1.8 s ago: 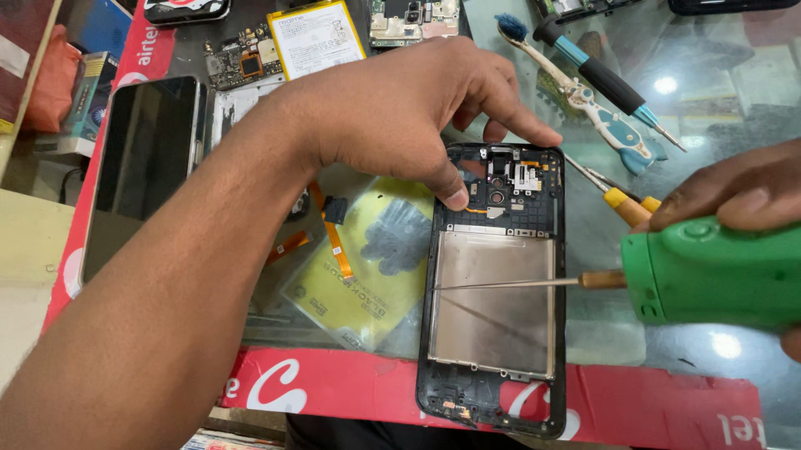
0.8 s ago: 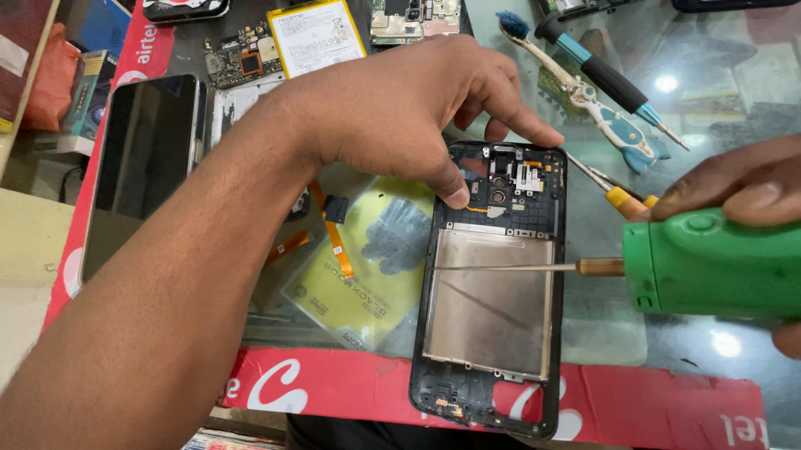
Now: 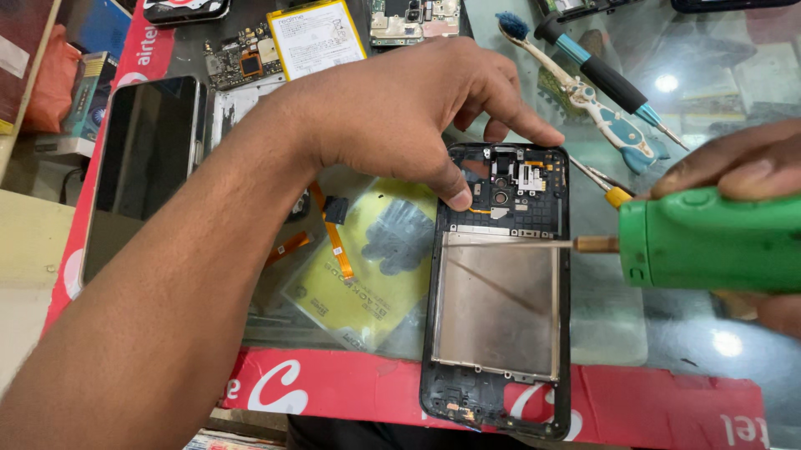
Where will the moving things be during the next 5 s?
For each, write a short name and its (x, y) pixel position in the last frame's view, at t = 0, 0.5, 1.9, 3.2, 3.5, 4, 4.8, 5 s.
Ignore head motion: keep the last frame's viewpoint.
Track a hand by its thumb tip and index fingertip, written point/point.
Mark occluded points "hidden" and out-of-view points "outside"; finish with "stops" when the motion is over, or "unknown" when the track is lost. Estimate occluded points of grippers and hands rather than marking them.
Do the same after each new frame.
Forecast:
green electric glue remover tool: (711, 240) (726, 229) (724, 212) (723, 211) (722, 219) (723, 203) (725, 226) (724, 224)
right hand: (729, 227)/(653, 211) (757, 167)/(684, 162) (724, 247)/(699, 173) (737, 272)/(724, 155) (739, 281)/(733, 164) (732, 264)/(721, 150) (727, 250)/(708, 150) (739, 213)/(699, 154)

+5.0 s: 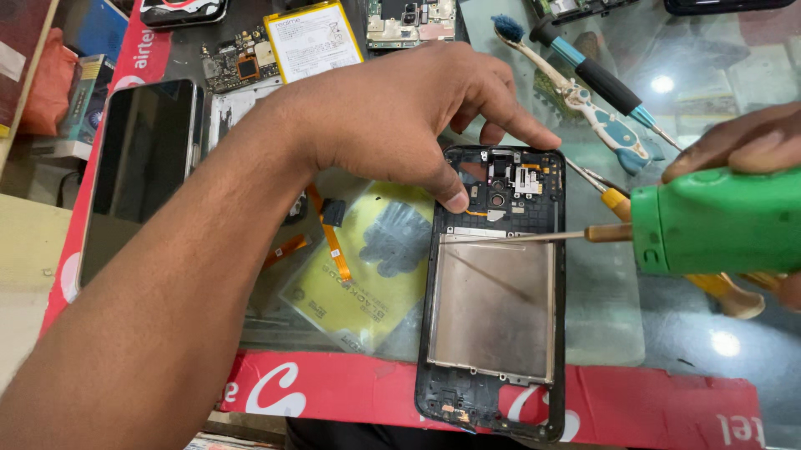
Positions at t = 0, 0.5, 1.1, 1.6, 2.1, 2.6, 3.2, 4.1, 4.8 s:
green electric glue remover tool: (721, 224) (720, 222) (719, 206) (721, 199) (712, 213) (710, 199) (717, 204) outside outside
black phone frame with silver plate: (493, 294) (493, 293) (489, 292) (496, 292) (490, 293) (488, 294) (488, 296) (514, 275) (523, 269)
left hand: (450, 216)/(554, 150) (450, 216)/(554, 152) (451, 218)/(555, 151) (451, 217)/(553, 151) (455, 202)/(551, 148) (455, 205)/(552, 147) (456, 208)/(553, 151) (482, 176)/(545, 137) (466, 189)/(548, 133)
right hand: (735, 212)/(696, 154) (743, 276)/(725, 156) (745, 249)/(710, 153) (702, 183)/(649, 150) (730, 260)/(728, 152) (722, 263)/(723, 147) (732, 263)/(724, 152) outside outside

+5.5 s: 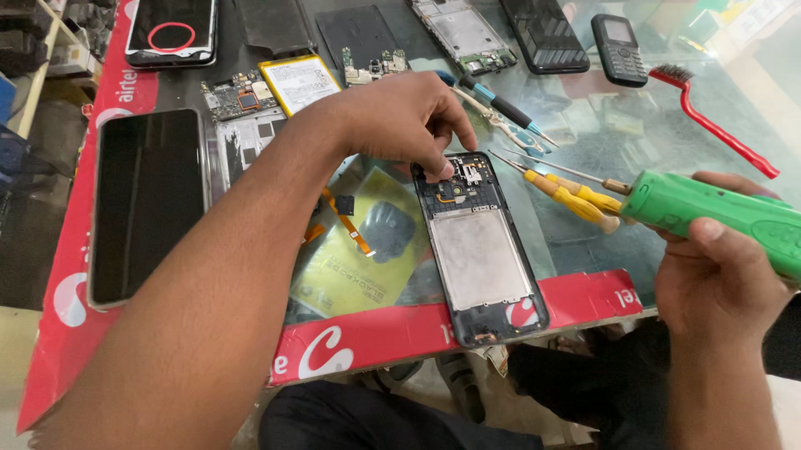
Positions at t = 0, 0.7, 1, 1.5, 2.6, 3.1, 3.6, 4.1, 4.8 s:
green electric glue remover tool: (707, 212) (691, 232) (673, 234) (649, 262) (631, 275) (632, 273) (627, 280) (645, 264) (642, 269)
black phone frame with silver plate: (476, 246) (490, 252) (495, 250) (493, 249) (501, 247) (503, 247) (501, 250) stops
right hand: (708, 231)/(711, 189) (673, 254)/(707, 211) (641, 244)/(678, 204) (595, 245)/(638, 213) (573, 267)/(621, 221) (578, 265)/(627, 220) (578, 267)/(622, 226) (595, 258)/(634, 219) (596, 259)/(635, 227)

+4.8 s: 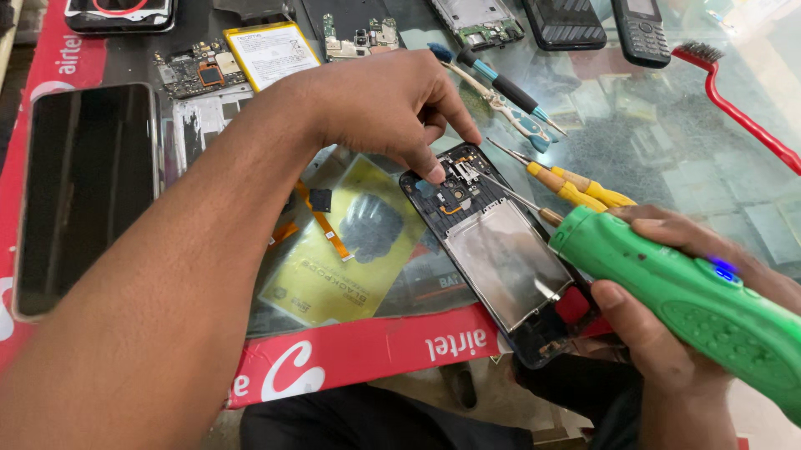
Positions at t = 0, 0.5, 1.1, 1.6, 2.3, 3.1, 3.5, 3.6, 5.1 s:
green electric glue remover tool: (655, 278) (664, 265) (678, 283) (678, 290) (677, 273) stops
left hand: (423, 180)/(471, 142) (419, 183)/(465, 145) (416, 189)/(461, 150) (417, 185)/(447, 153) (420, 182)/(466, 141) stops
right hand: (604, 265)/(649, 230) (621, 274)/(665, 242) (660, 307)/(690, 254) (662, 316)/(687, 259) (675, 304)/(692, 259) (683, 304)/(695, 254) stops

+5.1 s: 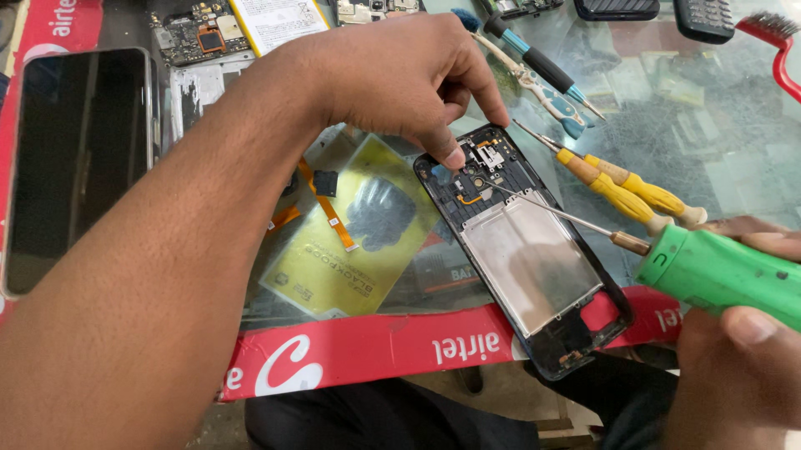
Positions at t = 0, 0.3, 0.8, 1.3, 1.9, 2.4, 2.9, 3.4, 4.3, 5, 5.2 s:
green electric glue remover tool: (726, 275) (727, 273) (729, 270) (730, 271) (726, 270) (722, 268) (718, 266) (712, 271) (710, 269) (716, 278) (714, 277)
right hand: (726, 313)/(743, 261) (728, 313)/(742, 255) (725, 310)/(740, 257) (731, 314)/(744, 261) (731, 313)/(741, 252) (720, 308)/(735, 254) (721, 316)/(735, 259) (708, 313)/(729, 256) (706, 312)/(730, 254) (715, 320)/(735, 262) (714, 322)/(735, 263)

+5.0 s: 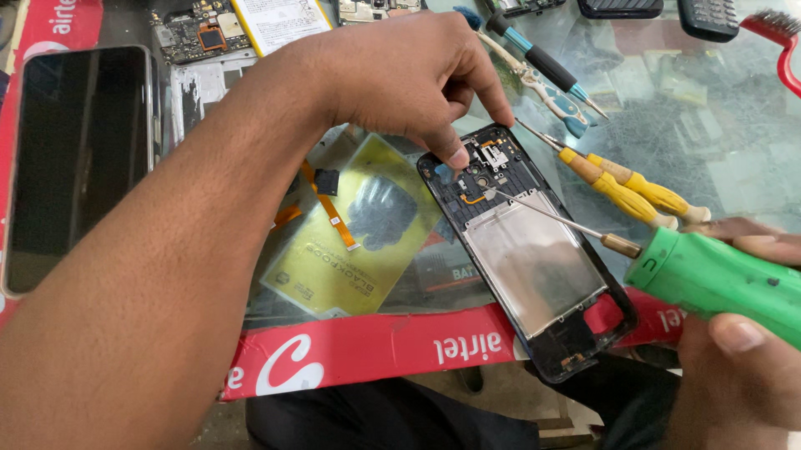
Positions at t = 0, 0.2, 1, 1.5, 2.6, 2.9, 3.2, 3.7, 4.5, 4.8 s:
right hand: (718, 321)/(738, 263) (717, 323)/(737, 264) (701, 309)/(730, 257) (711, 317)/(733, 260) (715, 326)/(737, 270) (722, 322)/(739, 265) (723, 315)/(739, 258) (732, 327)/(743, 270) stops

